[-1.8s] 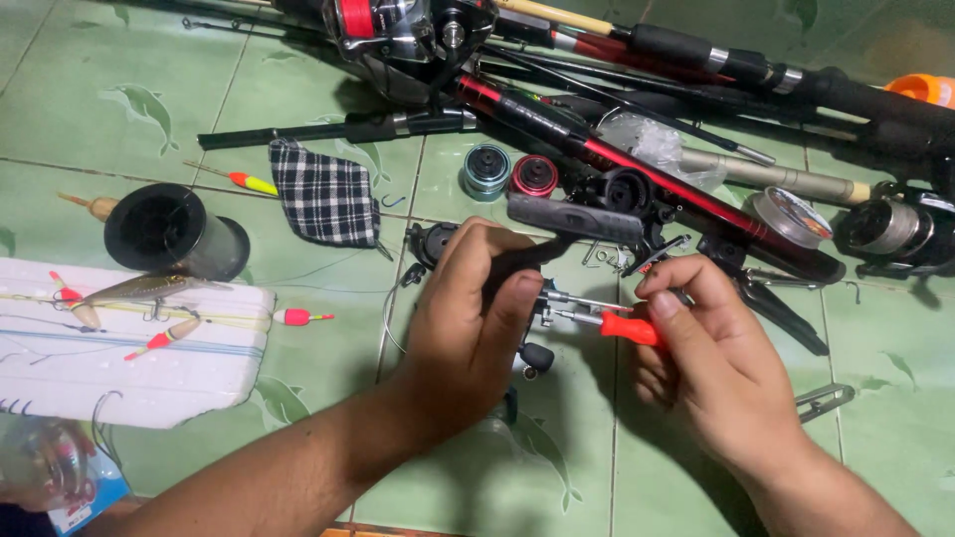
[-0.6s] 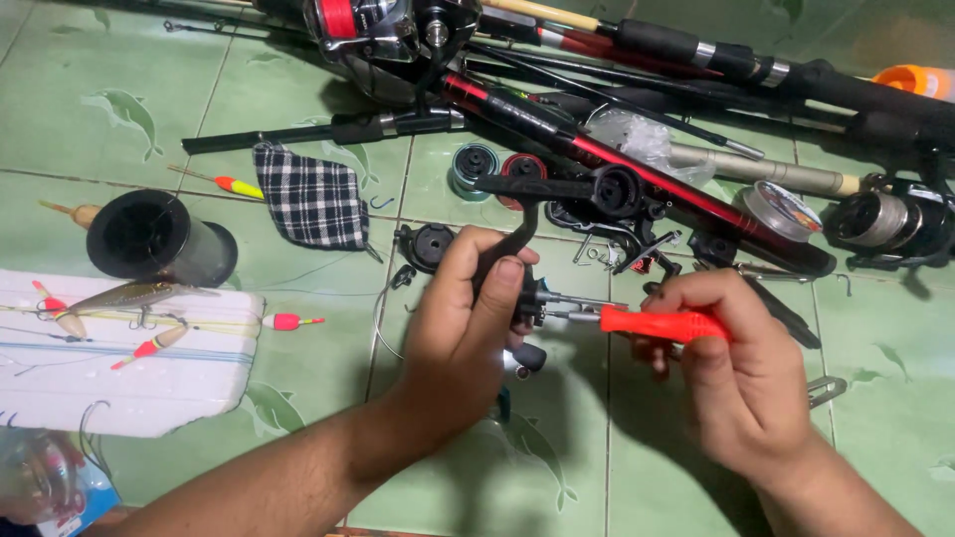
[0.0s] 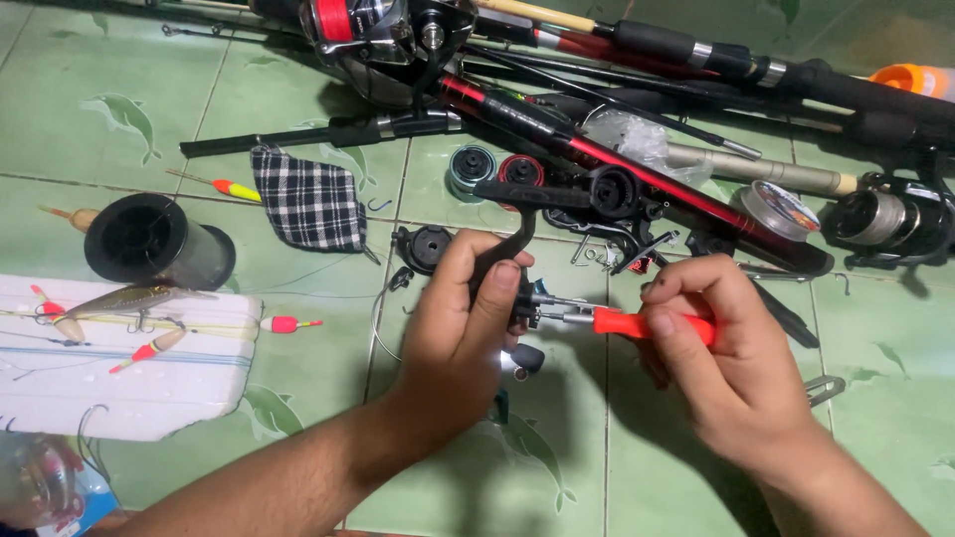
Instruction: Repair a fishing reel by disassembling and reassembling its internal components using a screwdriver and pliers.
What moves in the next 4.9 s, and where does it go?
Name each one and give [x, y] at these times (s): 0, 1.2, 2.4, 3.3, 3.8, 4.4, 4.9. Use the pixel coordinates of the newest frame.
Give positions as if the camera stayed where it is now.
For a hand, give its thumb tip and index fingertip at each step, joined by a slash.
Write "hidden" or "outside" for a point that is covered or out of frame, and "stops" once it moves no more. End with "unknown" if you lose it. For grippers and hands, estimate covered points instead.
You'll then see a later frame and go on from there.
black fishing reel body: [510, 291] [510, 286] [510, 279] [471, 250] [475, 254] stops
red-handled screwdriver: [630, 324] [630, 318] [632, 313] [562, 337] [584, 341] [568, 347] [588, 331]
left hand: [510, 273]/[526, 264] [507, 263]/[527, 259] [509, 257]/[529, 257] [451, 221]/[479, 220] [458, 225]/[486, 225] [463, 227]/[487, 225] [465, 229]/[496, 233]
right hand: [656, 325]/[653, 302] [654, 319]/[663, 286] [645, 331]/[662, 279] [566, 357]/[555, 334] [593, 367]/[584, 341] [581, 372]/[561, 344] [588, 351]/[595, 328]

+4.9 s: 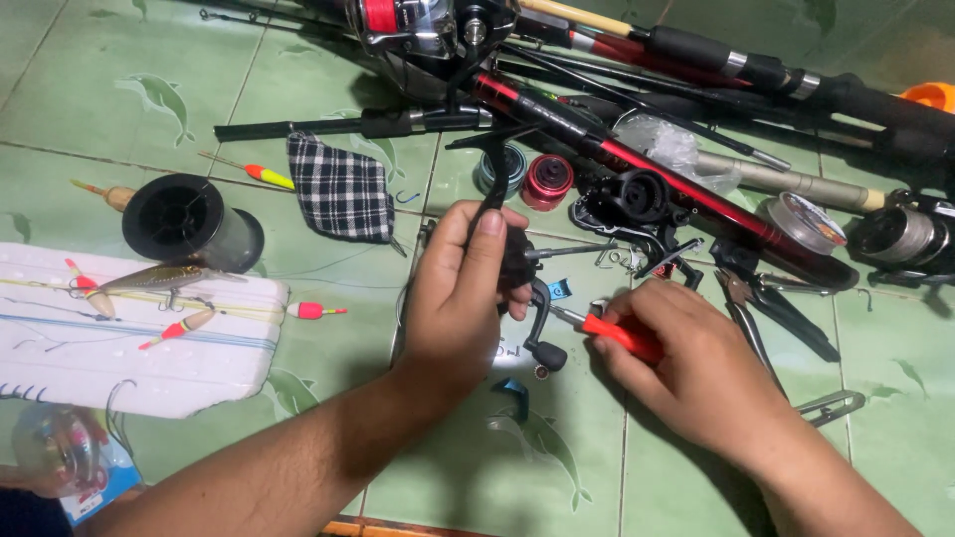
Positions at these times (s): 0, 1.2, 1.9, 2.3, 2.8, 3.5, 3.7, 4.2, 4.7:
black fishing reel body: [506, 254] [584, 315] [522, 247] [514, 243] [505, 250] [492, 280] [484, 279] [490, 299] [498, 317]
red-handled screwdriver: [609, 331] [616, 352] [579, 323] [573, 324] [617, 346] [635, 348] [642, 350] [645, 357] [635, 353]
left hand: [493, 223]/[523, 228] [603, 339]/[590, 303] [535, 261]/[525, 220] [525, 254]/[521, 222] [492, 239]/[515, 217] [541, 263]/[546, 272] [536, 262]/[543, 267] [547, 272]/[559, 283] [563, 282]/[567, 285]
right hand: [608, 351]/[616, 329] [629, 339]/[639, 334] [582, 374]/[577, 352] [570, 375]/[570, 357] [642, 380]/[648, 341] [653, 374]/[637, 333] [662, 380]/[653, 335] [656, 383]/[646, 337] [655, 384]/[634, 341]

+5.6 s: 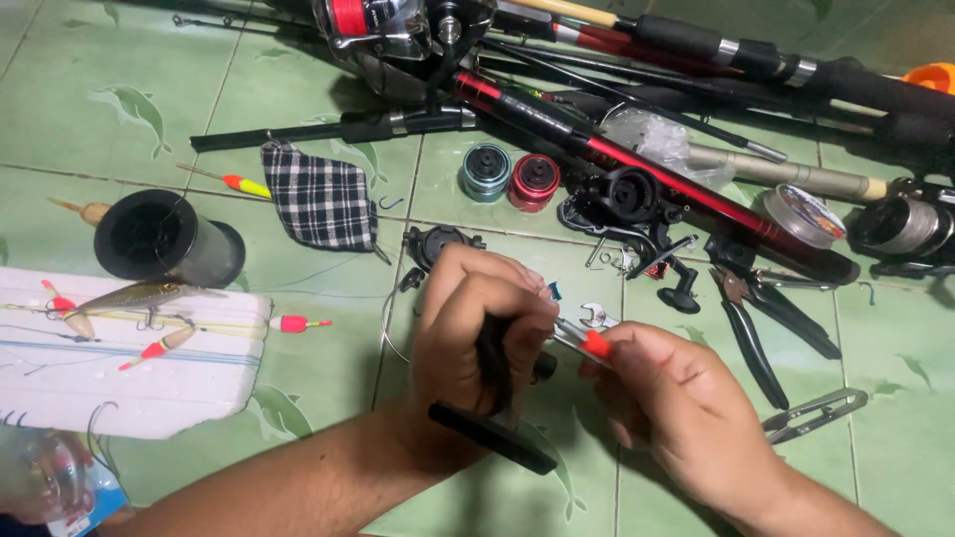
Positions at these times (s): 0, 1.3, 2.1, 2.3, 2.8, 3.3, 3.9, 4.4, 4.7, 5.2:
black fishing reel body: [495, 351] [474, 322] [519, 348] [520, 351] [523, 352] [514, 342] [538, 367] [527, 353] [530, 355] [521, 342]
red-handled screwdriver: [595, 343] [630, 366] [675, 367] [671, 367] [656, 359] [676, 370] [659, 353] [665, 356] [683, 358] [677, 353]
left hand: [556, 320]/[546, 313] [524, 292]/[529, 299] [550, 367]/[532, 312] [548, 370]/[531, 319] [547, 358]/[536, 314] [539, 360]/[530, 311] [562, 376]/[558, 339] [549, 362]/[543, 319] [553, 365]/[541, 320] [550, 350]/[532, 308]
right hand: [623, 349]/[580, 378] [667, 403]/[654, 352] [683, 371]/[685, 356] [688, 367]/[684, 354] [684, 351]/[670, 337] [679, 408]/[692, 359] [712, 326]/[673, 325] [747, 355]/[694, 322] [691, 369]/[746, 336] [665, 372]/[717, 328]

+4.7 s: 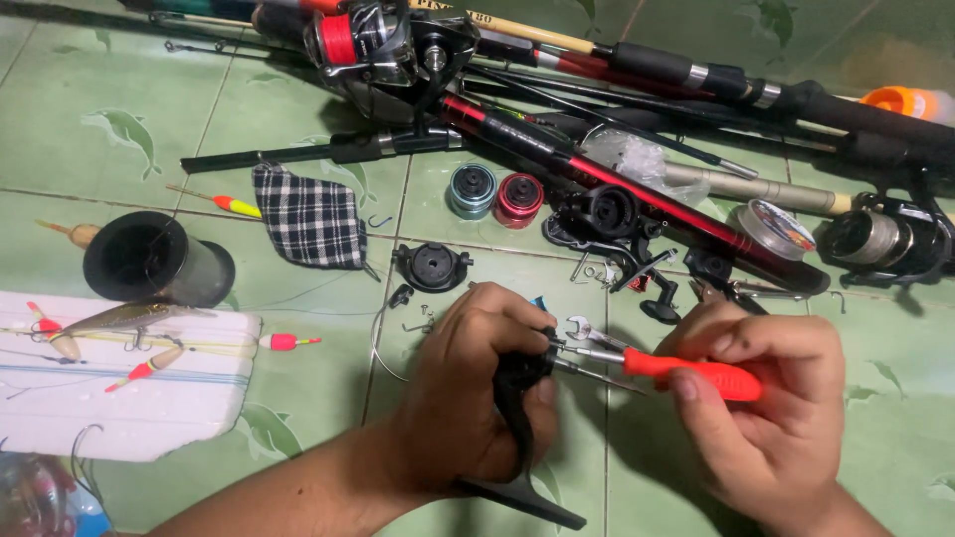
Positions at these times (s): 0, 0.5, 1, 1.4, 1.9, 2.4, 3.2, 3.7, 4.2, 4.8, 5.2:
black fishing reel body: [522, 370] [513, 358] [523, 367] [523, 365] [517, 355] [521, 359] [448, 266] [455, 267] [456, 267] [459, 271] [504, 302]
red-handled screwdriver: [671, 370] [665, 365] [672, 367] [662, 360] [668, 354] [667, 365] [564, 364] [582, 369] [579, 375] [593, 351] [619, 355]
left hand: [545, 380]/[533, 336] [542, 364]/[524, 324] [548, 375]/[535, 333] [545, 380]/[532, 333] [538, 367]/[524, 324] [547, 372]/[532, 329] [454, 277]/[444, 242] [461, 281]/[451, 245] [463, 280]/[450, 243] [468, 284]/[460, 246] [489, 289]/[515, 278]
right hand: [679, 381]/[731, 349] [654, 384]/[703, 341] [713, 382]/[706, 340] [715, 351]/[702, 335] [674, 376]/[699, 328] [657, 387]/[664, 344] [564, 386]/[545, 354] [581, 393]/[575, 364] [574, 395]/[557, 360] [585, 365]/[567, 321] [612, 377]/[609, 347]

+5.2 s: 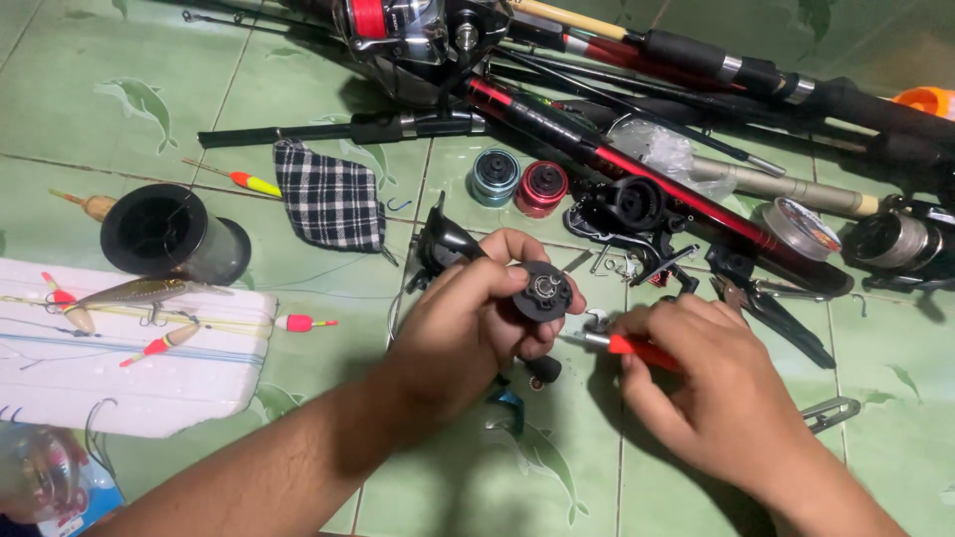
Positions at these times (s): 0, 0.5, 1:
black fishing reel body: [525, 289] [532, 318] [536, 321]
red-handled screwdriver: [636, 348] [648, 421] [649, 428]
left hand: [511, 276]/[537, 266] [531, 296]/[552, 292] [533, 297]/[556, 295]
right hand: [628, 369]/[626, 339] [607, 420]/[612, 355] [636, 485]/[640, 481]

